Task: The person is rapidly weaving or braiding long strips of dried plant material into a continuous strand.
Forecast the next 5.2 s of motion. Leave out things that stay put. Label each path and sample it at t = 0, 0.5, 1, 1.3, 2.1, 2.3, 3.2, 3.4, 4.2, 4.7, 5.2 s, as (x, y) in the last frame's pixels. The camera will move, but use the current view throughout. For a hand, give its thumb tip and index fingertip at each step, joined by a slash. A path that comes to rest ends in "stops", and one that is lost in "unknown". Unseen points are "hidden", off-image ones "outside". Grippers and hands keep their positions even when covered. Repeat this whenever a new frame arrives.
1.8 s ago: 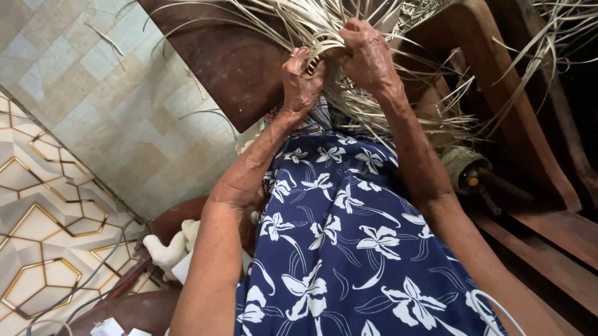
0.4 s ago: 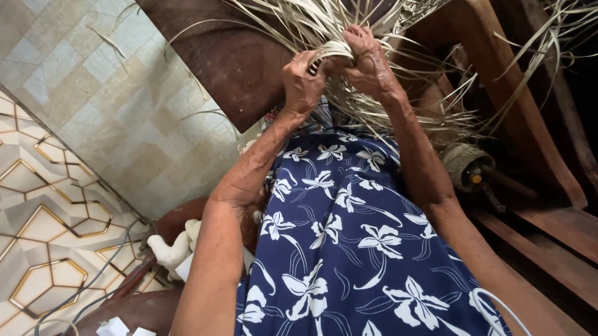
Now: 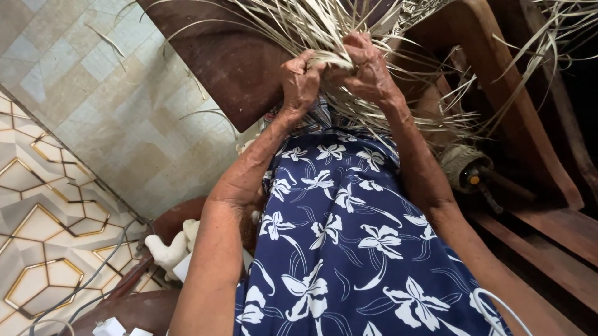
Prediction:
woven bundle of dried palm strips: (332, 54) (334, 55) (339, 53) (340, 54) (331, 44) (334, 44) (340, 54) (342, 55) (346, 56) (336, 45) (335, 46)
left hand: (318, 61)/(324, 53) (324, 67)/(329, 59) (322, 58)/(323, 56) (322, 62)/(322, 61) (325, 59)/(327, 59) (323, 66)/(329, 61) (326, 56)/(327, 55) (332, 63)/(323, 64) stops
right hand: (326, 71)/(330, 58) (328, 78)/(328, 67) (338, 72)/(336, 76) (335, 80)/(339, 88) (340, 51)/(334, 56) (328, 54)/(333, 57) (339, 68)/(336, 65) (338, 75)/(342, 86) (339, 78)/(341, 86) (336, 49)/(341, 54) (344, 60)/(340, 39)

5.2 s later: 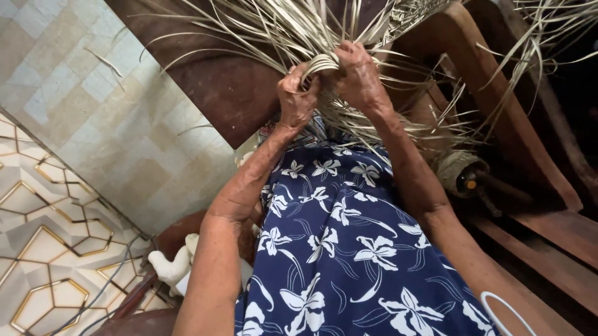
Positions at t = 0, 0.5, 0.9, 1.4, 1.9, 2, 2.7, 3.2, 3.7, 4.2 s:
woven bundle of dried palm strips: (323, 60) (327, 68) (330, 70) (332, 68) (326, 58) (323, 61) (332, 65) (339, 65) (335, 58) (329, 64)
left hand: (320, 78)/(316, 63) (322, 76)/(323, 69) (325, 79)/(324, 71) (323, 70)/(317, 73) (321, 74)/(317, 78) (322, 70)/(321, 67) (332, 72)/(324, 70) (325, 73)/(326, 69) (329, 66)/(324, 69) (328, 72)/(319, 70)
right hand: (333, 72)/(328, 53) (321, 82)/(326, 72) (324, 93)/(325, 80) (335, 91)/(331, 98) (331, 63)/(326, 61) (321, 74)/(323, 71) (326, 91)/(326, 74) (339, 80)/(348, 90) (338, 69)/(335, 69) (336, 70)/(339, 56)

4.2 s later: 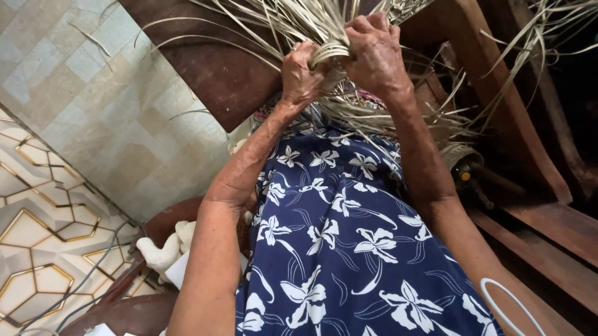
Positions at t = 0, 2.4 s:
woven bundle of dried palm strips: (333, 49) (329, 29)
left hand: (331, 58)/(322, 55) outside
right hand: (340, 56)/(344, 41) (328, 75)/(333, 80)

